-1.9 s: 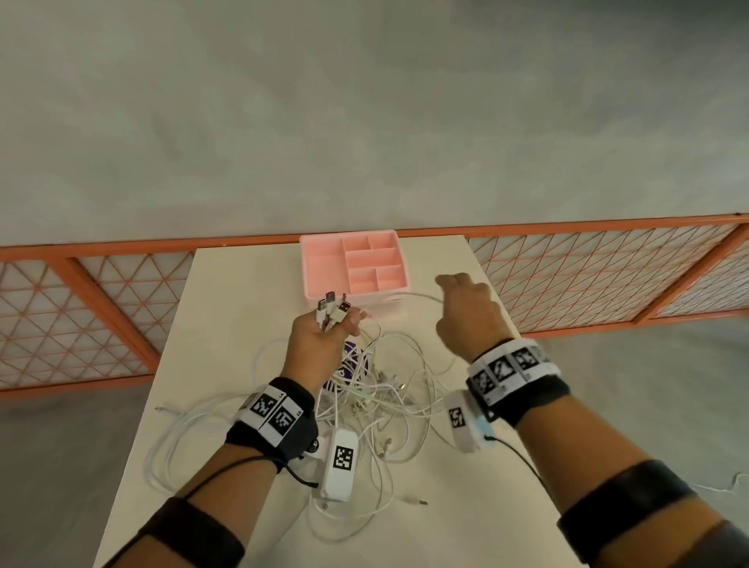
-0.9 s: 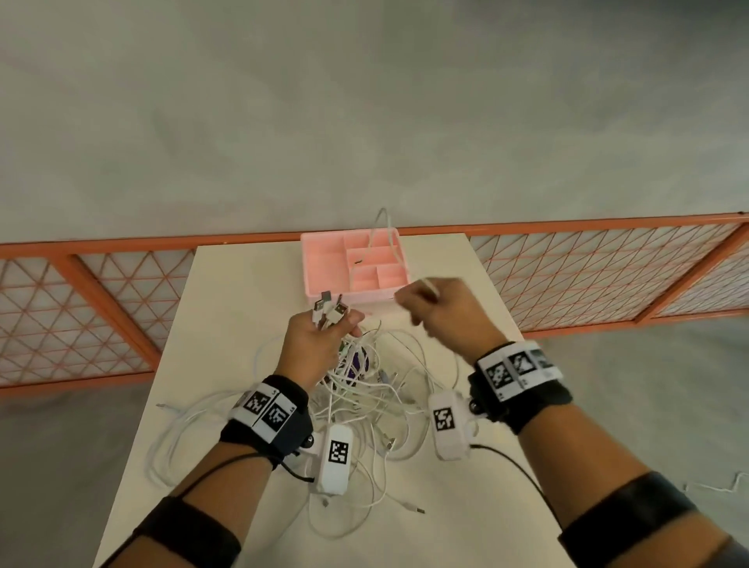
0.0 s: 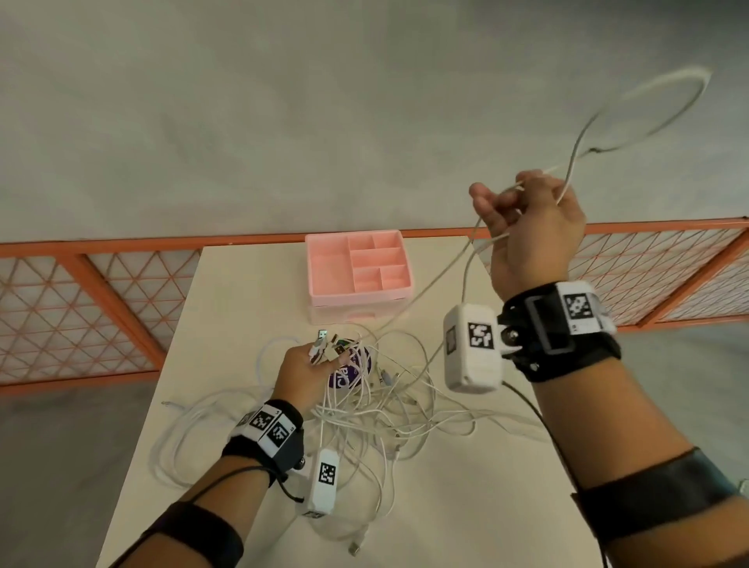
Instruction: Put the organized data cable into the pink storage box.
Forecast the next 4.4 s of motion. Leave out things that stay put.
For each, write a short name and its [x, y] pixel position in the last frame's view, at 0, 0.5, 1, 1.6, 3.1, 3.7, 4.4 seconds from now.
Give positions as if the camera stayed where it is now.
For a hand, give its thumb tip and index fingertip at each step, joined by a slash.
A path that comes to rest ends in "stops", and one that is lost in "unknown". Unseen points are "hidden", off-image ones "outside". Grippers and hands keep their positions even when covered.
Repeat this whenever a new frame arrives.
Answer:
bunch of white USB data cables: [334, 357] [352, 346] [351, 348] [348, 345] [321, 340] [375, 319] [372, 338]
left hand: [346, 352]/[342, 353] [366, 340]/[365, 336] [360, 351]/[357, 337] [351, 341]/[351, 342] [334, 336]/[325, 339] [390, 321]/[391, 312] [388, 340]/[387, 335]
right hand: [525, 181]/[518, 179] [372, 343]/[377, 352] [375, 337]/[378, 351] [399, 342]/[406, 359] [456, 254]/[453, 265] [417, 311]/[414, 328] [401, 362]/[409, 376]

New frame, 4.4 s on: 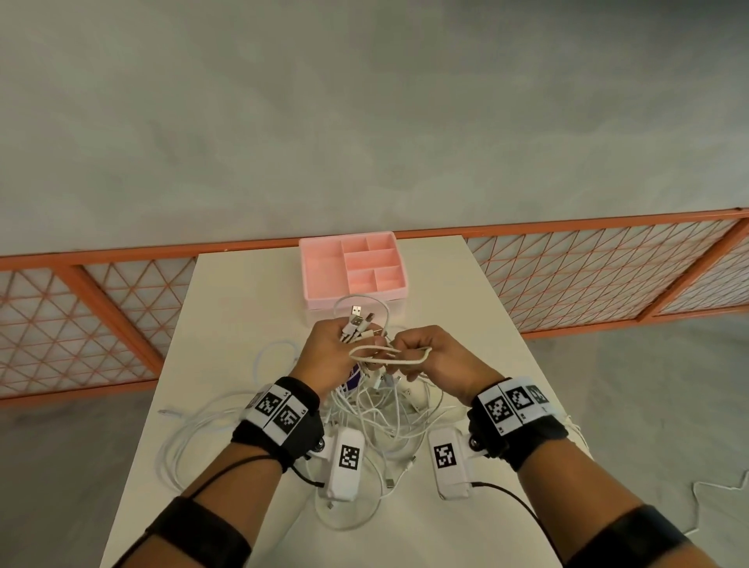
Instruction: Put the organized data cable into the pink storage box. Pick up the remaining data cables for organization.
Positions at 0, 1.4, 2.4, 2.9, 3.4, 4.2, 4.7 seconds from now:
bunch of white USB data cables: [364, 340] [341, 346] [354, 320] [326, 353] [340, 312] [321, 345] [335, 354]
left hand: [381, 341]/[379, 336] [349, 331]/[346, 331] [370, 306]/[377, 308] [338, 340]/[339, 353] [355, 303]/[357, 313] [332, 320]/[343, 338] [321, 269]/[329, 295]
right hand: [393, 362]/[401, 376] [400, 349]/[397, 349] [402, 267]/[395, 283] [569, 157]/[565, 161] [377, 295]/[384, 321] [681, 173]/[664, 179] [583, 377]/[591, 386]

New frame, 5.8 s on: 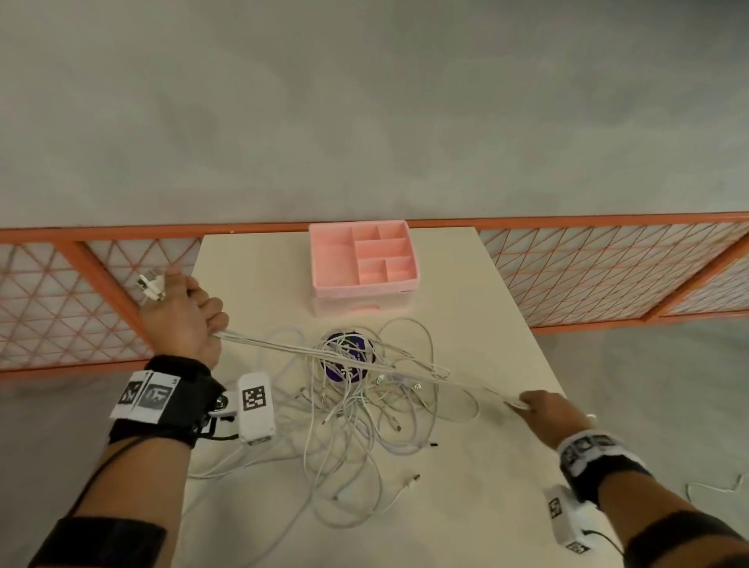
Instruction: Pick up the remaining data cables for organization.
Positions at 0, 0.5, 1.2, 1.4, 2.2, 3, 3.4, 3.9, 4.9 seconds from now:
bunch of white USB data cables: [293, 349] [328, 417] [355, 396] [354, 383] [339, 370] [333, 397] [334, 394] [349, 361] [365, 332]
left hand: [173, 271]/[191, 290] [312, 333]/[309, 358] [359, 369]/[365, 373] [360, 353]/[372, 367] [307, 320]/[316, 325] [315, 343]/[328, 352] [326, 340]/[338, 354] [342, 324]/[349, 339] [361, 331]/[376, 345]
right hand: [508, 404]/[525, 422] [575, 404]/[589, 405] [351, 337]/[339, 328] [340, 341]/[348, 306] [401, 416]/[413, 431] [437, 475]/[433, 441] [422, 446]/[427, 438] [413, 329]/[417, 330] [372, 324]/[372, 328]

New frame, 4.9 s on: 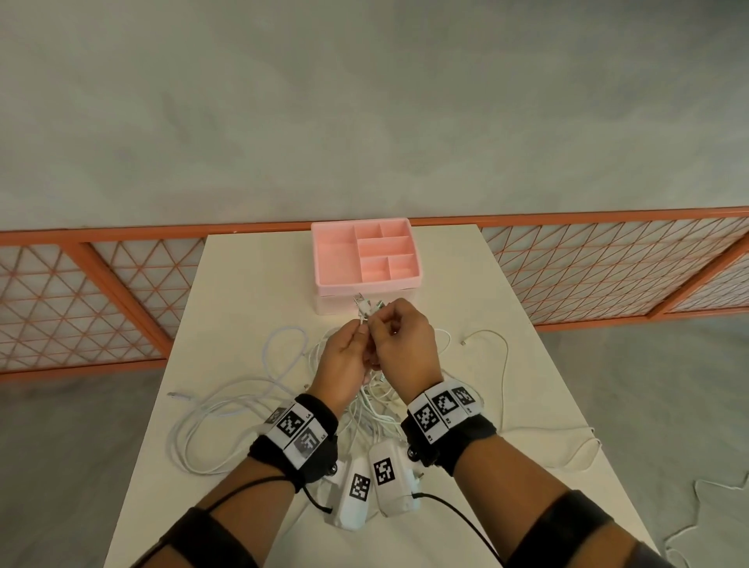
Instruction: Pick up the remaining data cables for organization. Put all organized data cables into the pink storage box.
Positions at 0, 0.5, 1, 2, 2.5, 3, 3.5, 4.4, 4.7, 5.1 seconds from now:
bunch of white USB data cables: [367, 328] [358, 329] [347, 348] [336, 346] [340, 350] [342, 327] [351, 332] [364, 338] stops
left hand: [363, 327]/[379, 341] [350, 324]/[366, 340] [336, 309]/[349, 327] [320, 310]/[332, 324] [325, 303]/[337, 319] [342, 293]/[346, 307] [356, 317]/[356, 328] [373, 330]/[375, 343] [361, 316]/[367, 324] [361, 288]/[370, 307]
right hand: [375, 320]/[375, 324] [366, 339]/[357, 331] [389, 353]/[376, 356] [417, 328]/[411, 337] [430, 416]/[448, 408] [407, 310]/[400, 304] [459, 260]/[454, 246] [554, 280]/[536, 284] [569, 344]/[557, 344] [399, 354]/[397, 333]

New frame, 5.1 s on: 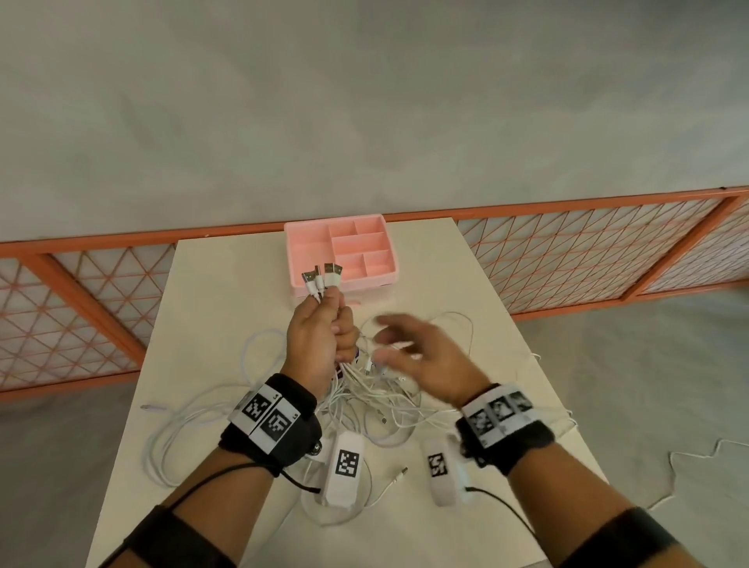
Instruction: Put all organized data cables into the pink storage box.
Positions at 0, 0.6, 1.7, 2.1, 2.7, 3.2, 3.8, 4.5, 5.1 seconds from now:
bunch of white USB data cables: [339, 340] [299, 358] [340, 384] [343, 399] [343, 424] [337, 385] [348, 372] [340, 369] [324, 365]
left hand: [332, 287]/[341, 306] [219, 288]/[228, 303] [342, 363]/[341, 374] [349, 389]/[352, 396] [345, 400]/[347, 410] [333, 360]/[338, 368] [338, 340]/[354, 364] [333, 348]/[347, 357] [303, 322]/[313, 338]
right hand: [372, 352]/[371, 331] [455, 383]/[476, 403] [430, 361]/[425, 344] [329, 354]/[324, 359] [410, 481]/[401, 472] [417, 312]/[420, 316] [345, 339]/[348, 329] [341, 369]/[345, 364] [388, 384]/[392, 389]

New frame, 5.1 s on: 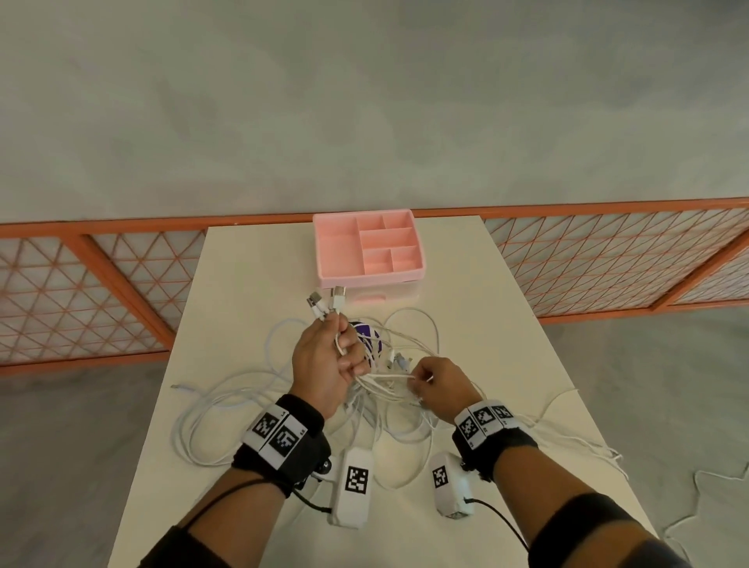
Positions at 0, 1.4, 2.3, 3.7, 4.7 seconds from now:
bunch of white USB data cables: [351, 357] [348, 333] [342, 340] [330, 338] [351, 351]
left hand: [334, 314]/[343, 330] [362, 326]/[365, 331] [355, 334]/[356, 339] [341, 323]/[350, 327] [345, 312]/[347, 329]
right hand: [412, 381]/[416, 386] [436, 289]/[424, 297] [487, 251]/[473, 251] [552, 275]/[540, 264] [405, 362]/[413, 338]

